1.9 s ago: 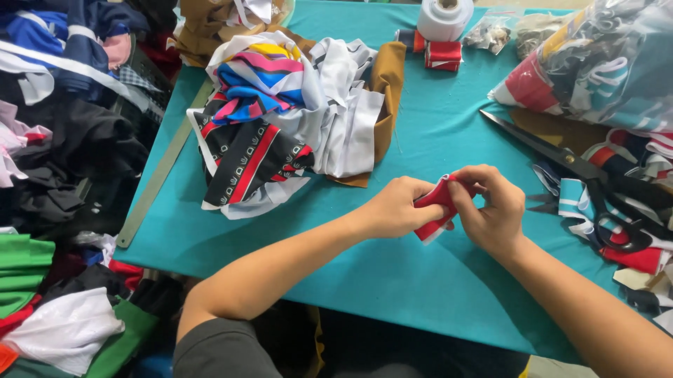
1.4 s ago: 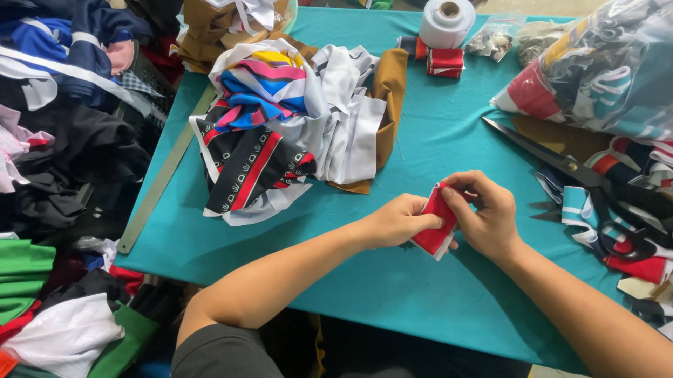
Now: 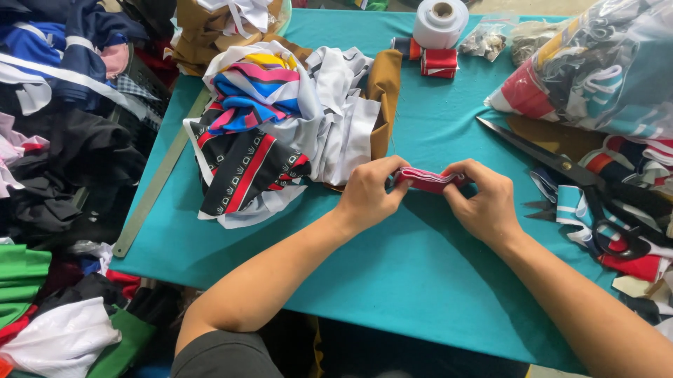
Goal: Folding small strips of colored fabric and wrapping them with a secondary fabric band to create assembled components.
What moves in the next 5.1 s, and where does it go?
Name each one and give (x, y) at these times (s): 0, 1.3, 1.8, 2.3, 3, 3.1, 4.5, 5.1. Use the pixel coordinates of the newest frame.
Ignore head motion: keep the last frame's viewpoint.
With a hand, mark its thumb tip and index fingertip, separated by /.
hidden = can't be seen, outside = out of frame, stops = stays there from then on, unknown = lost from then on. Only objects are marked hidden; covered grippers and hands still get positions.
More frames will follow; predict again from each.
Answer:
red fabric strip with white edges: (428, 181) (420, 213) (422, 216) (424, 211) (421, 208) (421, 208) (419, 204) (424, 199)
left hand: (409, 180)/(410, 176) (417, 194)/(422, 187) (420, 193)/(423, 190) (421, 193)/(420, 186) (417, 184)/(417, 183) (419, 190)/(417, 186) stops
right hand: (449, 182)/(444, 176) (417, 201)/(416, 199) (421, 195)/(419, 200) (429, 192)/(425, 185) (436, 192)/(428, 187) (436, 191)/(427, 186) (428, 193)/(429, 179) (435, 191)/(433, 186)

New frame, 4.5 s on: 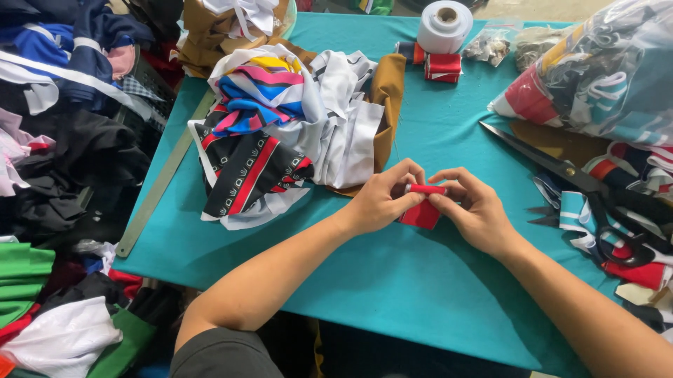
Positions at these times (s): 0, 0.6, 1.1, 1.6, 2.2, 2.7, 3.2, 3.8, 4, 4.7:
red fabric strip with white edges: (423, 208) (427, 203) (431, 197) (429, 194) (427, 189) (428, 189) (426, 197) (432, 196) (434, 195) (470, 191)
left hand: (422, 198)/(423, 187) (425, 197)/(419, 185) (425, 196)/(422, 175) (424, 193)/(425, 182) (424, 198)/(419, 181) (427, 199)/(424, 178) (435, 204)/(409, 207) (432, 193)/(403, 209) (432, 187)/(405, 209) (468, 193)/(446, 204)
right hand: (432, 197)/(432, 183) (438, 195)/(436, 190) (434, 190)/(432, 181) (435, 190)/(433, 179) (431, 195)/(428, 188) (431, 198)/(432, 181) (428, 205)/(424, 194) (433, 201)/(422, 203) (434, 201)/(427, 201) (472, 199)/(458, 194)

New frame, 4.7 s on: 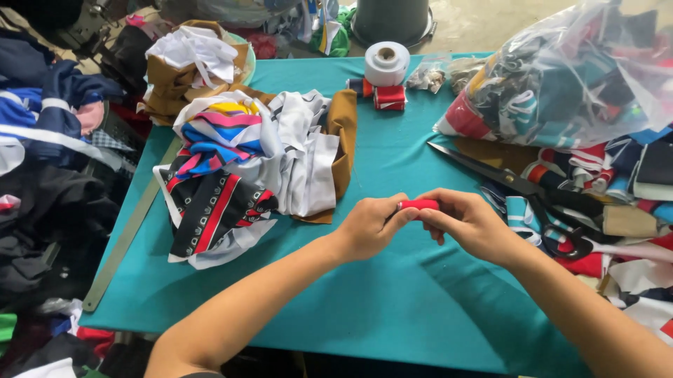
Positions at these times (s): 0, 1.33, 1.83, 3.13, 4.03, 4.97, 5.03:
turquoise and white striped fabric strip: (522, 216) (522, 216) (522, 216) (522, 226) (406, 237) (399, 224) (401, 222)
left hand: (416, 208)/(400, 221) (517, 214)/(494, 216) (514, 217)/(493, 218) (508, 223)/(515, 211) (393, 220)/(384, 216) (411, 210)/(400, 204) (412, 213)/(402, 204)
right hand: (420, 213)/(410, 210) outside (583, 209)/(586, 166) (492, 186)/(498, 166) (480, 199)/(487, 164) (420, 207)/(414, 200) (420, 203)/(416, 198)

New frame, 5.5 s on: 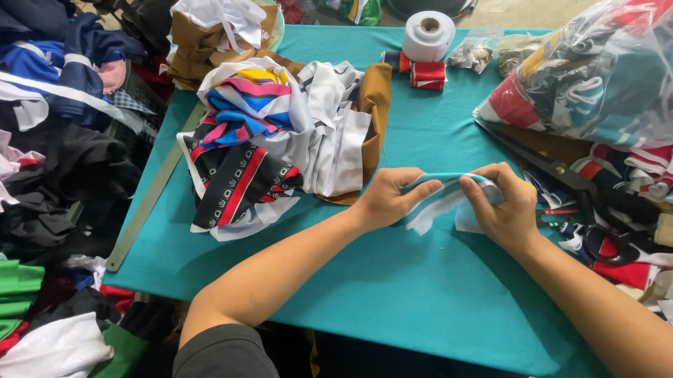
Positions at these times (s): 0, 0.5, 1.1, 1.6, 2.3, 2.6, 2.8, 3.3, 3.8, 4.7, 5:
turquoise and white striped fabric strip: (446, 194) (443, 187) (441, 192) (438, 190) (439, 193) (437, 196) (436, 196) stops
left hand: (436, 182)/(425, 200) (424, 166)/(415, 194) (436, 175)/(427, 196) (430, 173)/(434, 190) (429, 179)/(442, 168) (424, 178)/(439, 149) (426, 180)/(444, 156) (425, 180)/(444, 157) (417, 182)/(451, 167) (422, 182)/(454, 170) (417, 184)/(449, 176)
right hand: (462, 177)/(472, 180) (468, 169)/(467, 166) (464, 180)/(458, 172) (468, 175)/(462, 169) (468, 171)/(459, 168) (463, 186)/(456, 169) (466, 187)/(457, 168) (461, 187)/(452, 170) (464, 183)/(453, 173) (456, 181)/(442, 179) (457, 184)/(443, 180)

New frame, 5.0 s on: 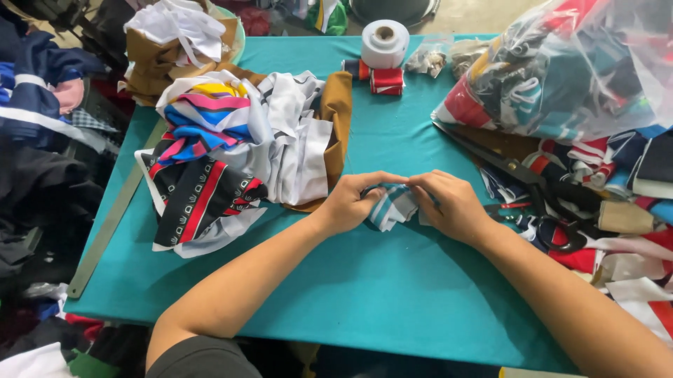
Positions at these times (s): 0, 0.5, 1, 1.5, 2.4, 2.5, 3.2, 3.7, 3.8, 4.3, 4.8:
turquoise and white striped fabric strip: (394, 204) (395, 200) (399, 197) (401, 200) (401, 196) (417, 177) (422, 137) (427, 175) (426, 179) (439, 197) (445, 216)
left hand: (378, 189)/(406, 178) (376, 188)/(404, 174) (375, 188)/(401, 185) (378, 185)/(403, 179) (395, 176)/(414, 168) (403, 164)/(423, 149) (409, 168)/(455, 145) (415, 161)/(425, 160) (409, 158)/(425, 154) (393, 181)/(404, 177) (424, 189)/(456, 180)
right hand: (416, 186)/(402, 183) (418, 186)/(406, 174) (434, 204)/(434, 170) (435, 178)/(410, 169) (412, 197)/(424, 188) (410, 187)/(435, 175) (444, 180)/(436, 175) (447, 183)/(448, 175) (439, 184)/(447, 160) (448, 220)/(423, 216) (453, 215)/(434, 225)

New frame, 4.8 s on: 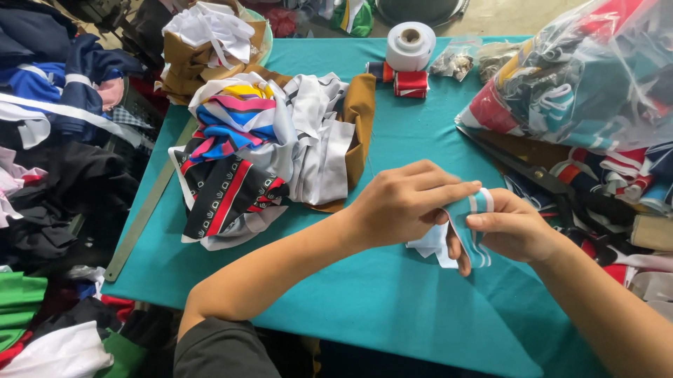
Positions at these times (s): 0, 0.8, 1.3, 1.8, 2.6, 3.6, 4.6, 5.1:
turquoise and white striped fabric strip: (464, 224) (443, 193) (428, 182) (415, 213) (443, 224) (426, 203) (431, 186) (434, 192)
left hand: (443, 196)/(476, 188) (425, 167)/(462, 151) (405, 149)/(428, 138) (343, 213)/(354, 193) (431, 222)/(417, 221) (414, 190)/(401, 194) (409, 177)/(410, 176) (424, 188)/(429, 188)
right hand: (472, 223)/(451, 232) (439, 207)/(435, 207) (441, 212)/(448, 226) (434, 217)/(453, 229) (432, 217)/(430, 218) (433, 212)/(433, 200) (455, 171)/(465, 169) (440, 188)/(446, 183)

